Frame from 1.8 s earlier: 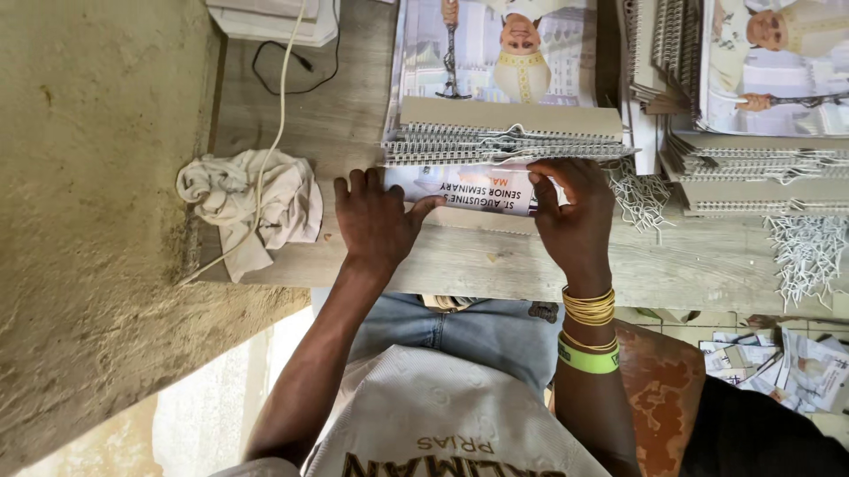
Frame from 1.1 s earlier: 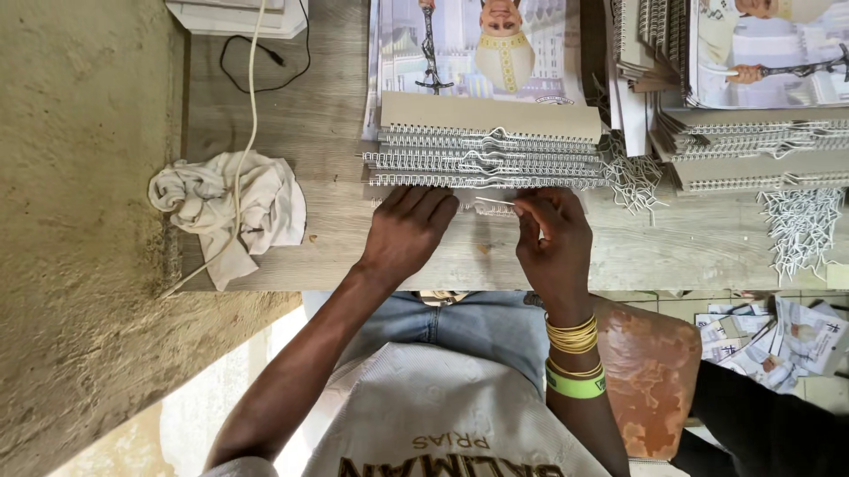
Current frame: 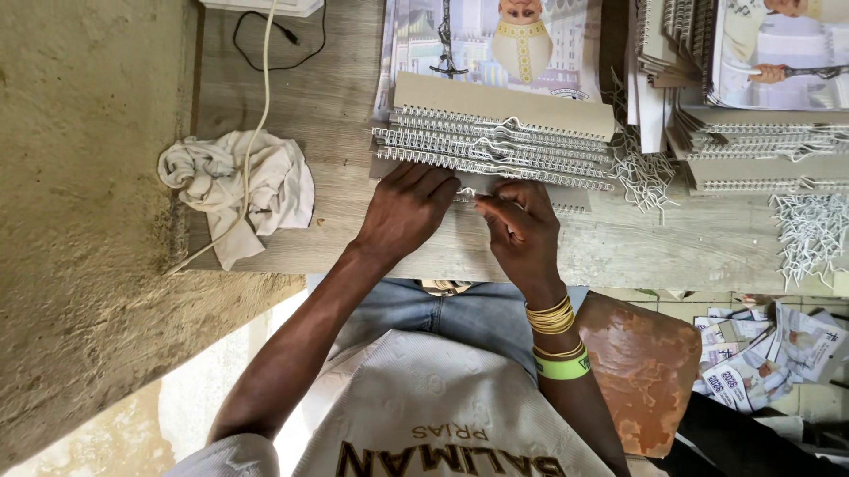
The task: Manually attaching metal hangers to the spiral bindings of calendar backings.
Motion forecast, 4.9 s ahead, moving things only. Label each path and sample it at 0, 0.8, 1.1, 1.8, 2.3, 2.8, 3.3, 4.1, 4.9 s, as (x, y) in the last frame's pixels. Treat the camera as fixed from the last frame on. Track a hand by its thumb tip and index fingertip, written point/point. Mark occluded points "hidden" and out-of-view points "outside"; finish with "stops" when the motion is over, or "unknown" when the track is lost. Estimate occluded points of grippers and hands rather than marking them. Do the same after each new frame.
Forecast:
stack of spiral-bound calendars: (494, 73) (494, 73) (494, 73) (494, 73) (486, 52) (508, 54) (518, 81) (497, 155) (844, 144)
spiral-bound calendar: (478, 189) (484, 180) (483, 182) (498, 198) (487, 196) (485, 197) (486, 196) hidden hidden
white wire hanger: (470, 193) (502, 190) (500, 193) (484, 208) (491, 211) (486, 210) (484, 209) hidden hidden
left hand: (450, 182)/(456, 186) (491, 180)/(489, 182) (502, 186)/(495, 190) (488, 174)/(490, 130) (469, 163)/(486, 102) (460, 139)/(511, 91) (457, 192)/(506, 132) (528, 318)/(542, 228) (413, 133)/(430, 112)
right hand: (484, 202)/(478, 198) (503, 186)/(506, 187) (504, 189)/(508, 188) (527, 187)/(519, 215) (514, 192)/(522, 198) (505, 195)/(519, 190) (504, 196)/(518, 193) (565, 217)/(622, 240) outside

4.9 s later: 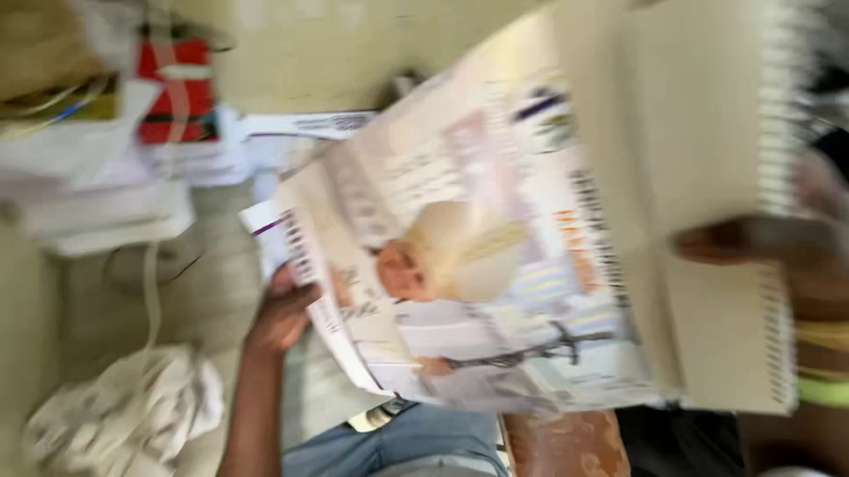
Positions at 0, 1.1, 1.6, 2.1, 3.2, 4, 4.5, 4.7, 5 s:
stack of spiral-bound calendars: (517, 238) (360, 163) (572, 211) (547, 141) (565, 175) hidden hidden hidden hidden
spiral-bound calendar: (408, 284) (408, 284) (408, 284) (407, 254) (338, 273) (343, 236) (353, 248) (386, 243) (339, 212)
right hand: (570, 222)/(548, 149) (441, 183)/(455, 152) (635, 279)/(635, 282) (603, 177)/(601, 181) (469, 313)/(461, 305) (459, 301)/(462, 297) (463, 310)/(465, 291) (462, 302)/(463, 297) (468, 296)/(465, 297)

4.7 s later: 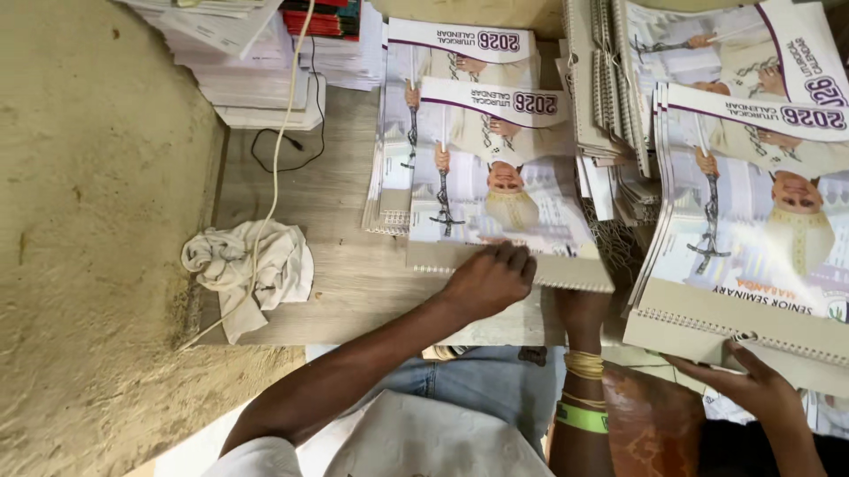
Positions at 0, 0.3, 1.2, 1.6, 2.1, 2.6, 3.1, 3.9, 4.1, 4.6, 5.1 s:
spiral-bound calendar: (501, 183) (466, 137) (462, 151) (462, 194) (454, 200) (446, 214) (455, 215) (438, 218) (436, 221) (423, 231) (460, 220)
white wire hanger: hidden hidden hidden (569, 278) (485, 291) (452, 297) (443, 298) (446, 300) (448, 299) (452, 306) (452, 312)
left hand: (517, 265)/(521, 264) (473, 221)/(483, 213) (453, 239)/(461, 232) (452, 313)/(459, 278) (424, 297)/(426, 300) (425, 295)/(427, 300) (414, 292)/(418, 297) (436, 295)/(443, 302) (438, 293)/(445, 300) (464, 310)/(454, 303) (424, 303)/(432, 314)
right hand: (565, 271)/(567, 267) (573, 267)/(569, 267) (573, 268)/(570, 268) (569, 292)/(572, 283) (513, 299)/(506, 294) (484, 303)/(478, 306) (458, 310)/(453, 312) (463, 297)/(460, 300) (464, 295)/(461, 300) (455, 303)/(458, 302) (552, 291)/(545, 287)

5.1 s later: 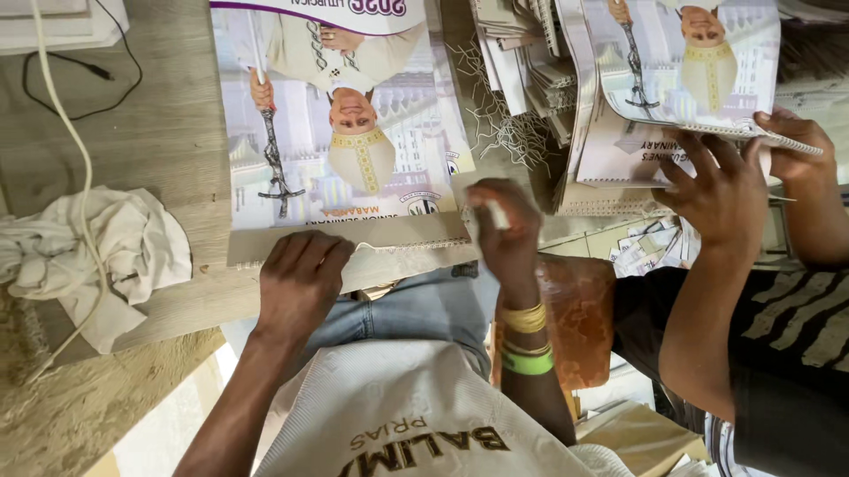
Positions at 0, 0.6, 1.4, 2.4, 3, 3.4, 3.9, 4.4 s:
spiral-bound calendar: (342, 126) (353, 106) stops
white wire hanger: (363, 246) (319, 173) stops
spiral-bound calendar: hidden (369, 193) (356, 201) (349, 204) (345, 206) (358, 206) stops
white wire hanger: hidden hidden hidden (517, 155) (419, 217) (393, 232) (393, 230) (361, 233)
left hand: (333, 240)/(345, 251) (349, 233)/(350, 228) (321, 229)/(332, 237) (321, 230)/(334, 238) (325, 236)/(334, 237) (347, 237)/(351, 237) (350, 236)/(353, 236) (327, 226)/(334, 229)
right hand: (474, 197)/(466, 193) (491, 136)/(483, 134) (451, 158)/(447, 156) (529, 170)/(530, 169) (444, 214)/(441, 219) (416, 227)/(420, 234) (419, 228)/(420, 232) (381, 231)/(383, 236)

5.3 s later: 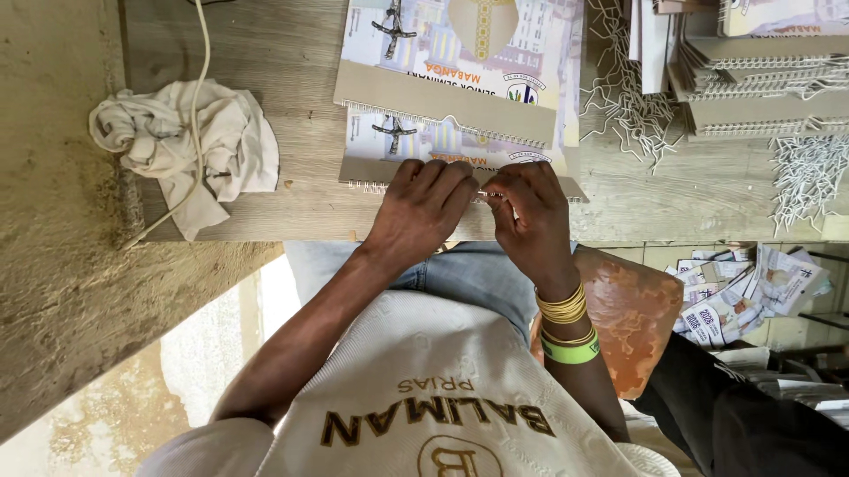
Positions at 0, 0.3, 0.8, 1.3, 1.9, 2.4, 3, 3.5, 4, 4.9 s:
spiral-bound calendar: (454, 154) (447, 154) (469, 61) stops
white wire hanger: (483, 193) (490, 195) (476, 113) stops
spiral-bound calendar: hidden hidden (465, 172) (454, 165) (472, 182) (452, 168) (450, 182) (447, 181) (440, 179) (437, 174)
white wire hanger: hidden hidden hidden (698, 199) (589, 191) (493, 185) (471, 209) (471, 204) (467, 207) (466, 213)
left hand: (461, 181)/(468, 185) (483, 194)/(474, 197) (433, 178)/(438, 190) (390, 203)/(399, 174) (411, 168)/(407, 181) (408, 183)/(412, 177) (398, 199)/(402, 205) (396, 200)/(406, 203) (397, 201)/(405, 201) (441, 201)/(447, 208)
right hand: (486, 187)/(485, 190) (485, 188)/(482, 196) (651, 173)/(669, 173) (695, 229)/(694, 224) (550, 185)/(558, 163) (515, 181)/(511, 184) (499, 203)/(494, 207) (493, 210)/(490, 212) (490, 209)/(487, 212) (463, 199)/(463, 204)

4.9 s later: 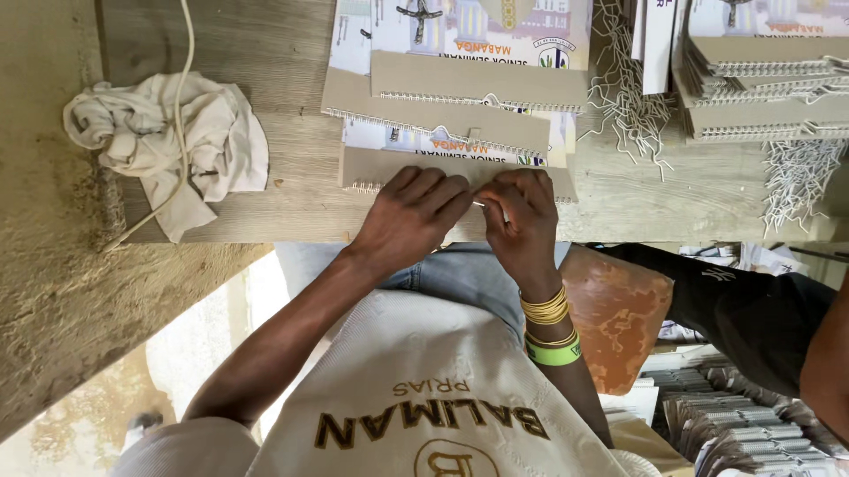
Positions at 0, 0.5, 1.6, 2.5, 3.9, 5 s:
spiral-bound calendar: (455, 162) (454, 166) (454, 165) (473, 128) (456, 134) (456, 134)
white wire hanger: (480, 204) (482, 196) (487, 193) hidden (457, 157) (457, 157)
white wire hanger: hidden hidden hidden (624, 149) (484, 198) (484, 194)
left hand: (457, 191)/(463, 198) (457, 189)/(467, 191) (475, 185)/(468, 192) (440, 128)/(443, 144) (442, 190)/(434, 200) (441, 188)/(438, 189)
right hand: (478, 189)/(478, 195) (486, 187)/(485, 190) (486, 188)/(486, 190) (628, 161)/(631, 159) (513, 197)/(509, 202) (508, 195)/(507, 199)

